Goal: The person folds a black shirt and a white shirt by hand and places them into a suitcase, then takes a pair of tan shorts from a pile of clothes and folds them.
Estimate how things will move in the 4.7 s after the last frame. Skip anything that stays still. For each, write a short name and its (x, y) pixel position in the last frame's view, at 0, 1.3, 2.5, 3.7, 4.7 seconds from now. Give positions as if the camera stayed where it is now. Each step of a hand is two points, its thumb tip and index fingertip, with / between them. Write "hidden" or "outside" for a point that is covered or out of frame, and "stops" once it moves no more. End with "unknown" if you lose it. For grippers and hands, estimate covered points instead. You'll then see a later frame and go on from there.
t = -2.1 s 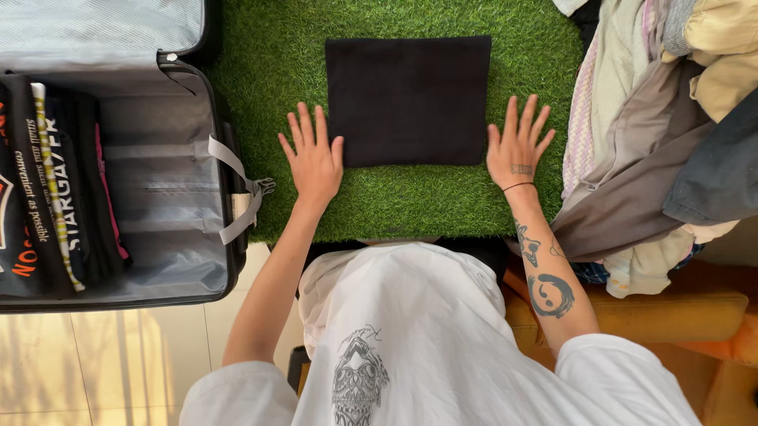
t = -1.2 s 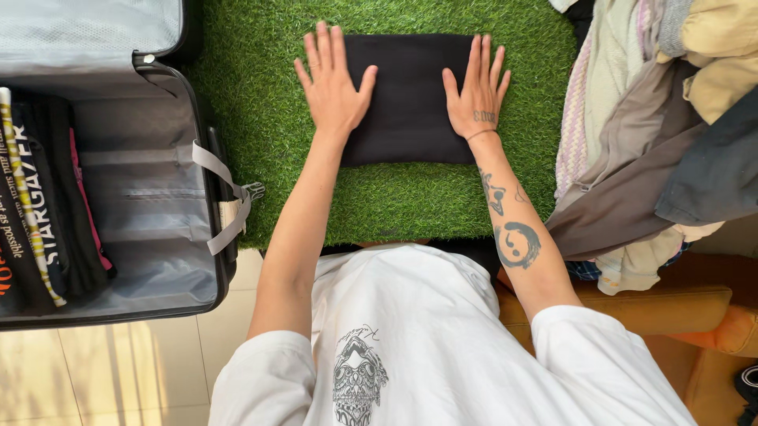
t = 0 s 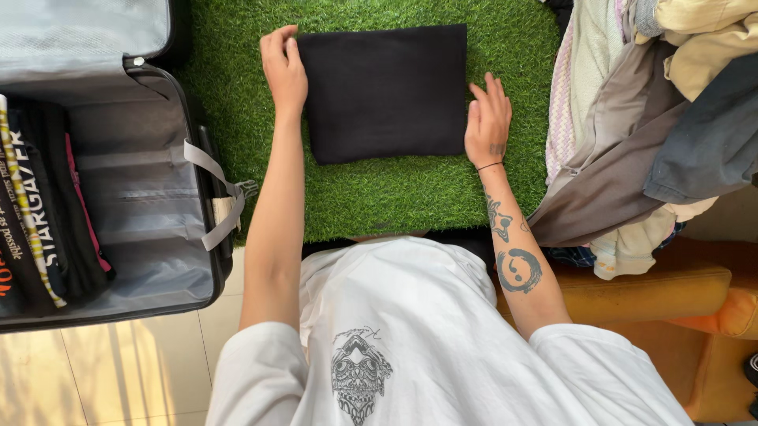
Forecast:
left hand: (289, 38)/(294, 30) (315, 170)/(305, 163) (320, 152)/(312, 158) (384, 140)/(367, 101) (371, 86)/(347, 44)
right hand: (472, 104)/(473, 88) (461, 157)/(473, 155) (457, 133)/(469, 137) (390, 132)/(406, 92) (394, 81)/(410, 38)

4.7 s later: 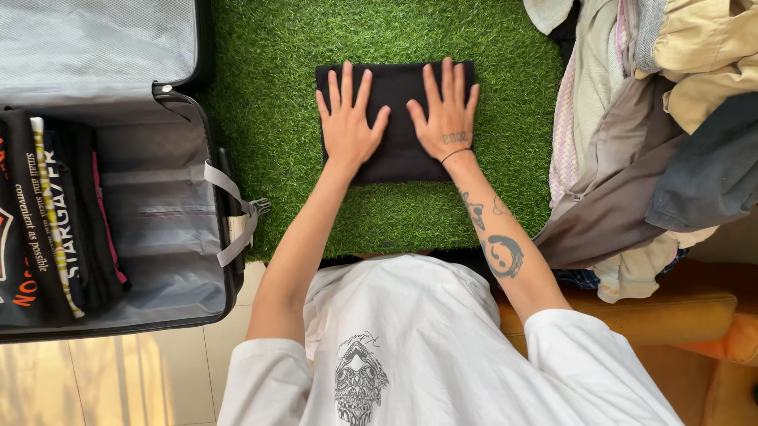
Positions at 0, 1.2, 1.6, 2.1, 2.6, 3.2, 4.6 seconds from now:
left hand: (386, 111)/(366, 72) (340, 62)/(322, 67) (334, 58)/(326, 44) (399, 153)/(386, 113) (351, 147)/(331, 117) (381, 163)/(366, 125) (353, 165)/(324, 139)
right hand: (409, 107)/(426, 67) (403, 94)/(424, 57) (458, 77)/(479, 46) (405, 144)/(420, 103) (448, 148)/(478, 113) (421, 82)/(456, 44) (365, 153)/(375, 107)

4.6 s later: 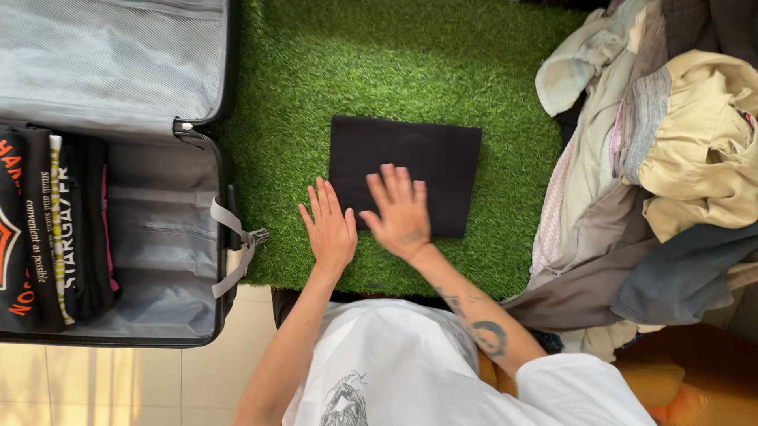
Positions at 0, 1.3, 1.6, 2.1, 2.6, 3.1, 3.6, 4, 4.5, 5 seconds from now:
folded black shirt: (404, 175) (395, 174) (321, 178) (150, 232) (175, 215) (251, 199) (316, 206) (365, 218) (407, 226) (428, 223)
left hand: (351, 212)/(326, 184) (344, 180)/(340, 175) (259, 215)/(259, 190) (99, 306)/(93, 277) (118, 283)/(117, 254) (178, 246)/(174, 216) (238, 243)/(235, 212) (285, 250)/(282, 218) (324, 250)/(321, 219) (344, 241)/(342, 212)
right hand: (364, 205)/(379, 165) (442, 173)/(454, 155) (383, 141)/(379, 107) (221, 163)/(198, 117) (245, 158)/(230, 113) (325, 156)/(319, 109) (392, 172)/(392, 125) (442, 190)/(445, 143) (484, 207)/(490, 159) (504, 210)/(512, 164)

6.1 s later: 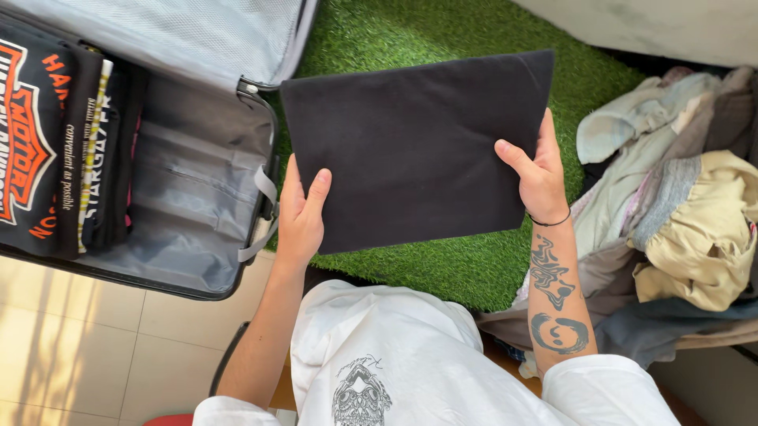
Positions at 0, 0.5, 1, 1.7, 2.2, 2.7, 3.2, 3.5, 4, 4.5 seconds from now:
folded black shirt: (418, 151) (336, 120) (228, 115) (104, 182) (83, 199) (67, 185) (72, 176) (64, 171) (63, 179) (61, 178)
left hand: (325, 170)/(320, 137) (250, 169)/(237, 140) (167, 198)/(149, 173) (94, 276)/(73, 265) (67, 278)/(51, 272) (31, 260)/(37, 258) (70, 251)/(32, 269) (72, 249)/(28, 257) (71, 262)/(48, 254) (113, 184)/(17, 181)
right hand: (500, 145)/(517, 94) (417, 89)/(419, 42) (297, 56)/(287, 10) (113, 99)/(80, 61) (71, 116)/(40, 80) (59, 101)/(28, 63) (74, 89)/(52, 53) (75, 79)/(59, 41) (80, 95)/(58, 51) (82, 159)/(10, 107)

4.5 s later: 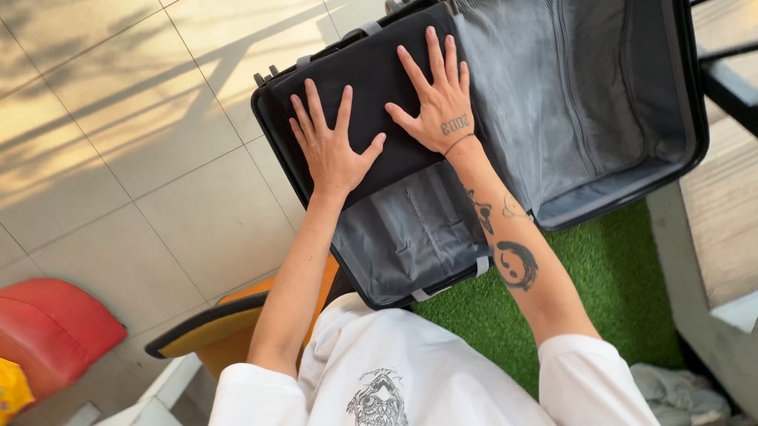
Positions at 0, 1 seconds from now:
left hand: (383, 138)/(348, 87) (385, 185)/(384, 156)
right hand: (388, 109)/(401, 48) (526, 365)/(536, 357)

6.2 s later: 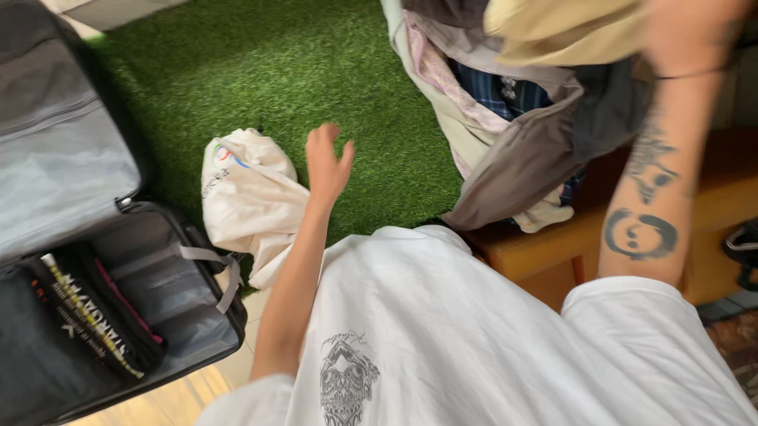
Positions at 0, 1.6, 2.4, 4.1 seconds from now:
white shirt with colorful logo: (251, 201) (251, 201) (270, 190) (179, 99)
tan shorts: (566, 28) (594, 47) hidden (558, 84)
left hand: (351, 146)/(337, 129) (523, 99)/(479, 64) (238, 163)/(218, 154) (18, 273)/(21, 266)
right hand: (552, 56)/outside (567, 52)/(620, 8) unknown

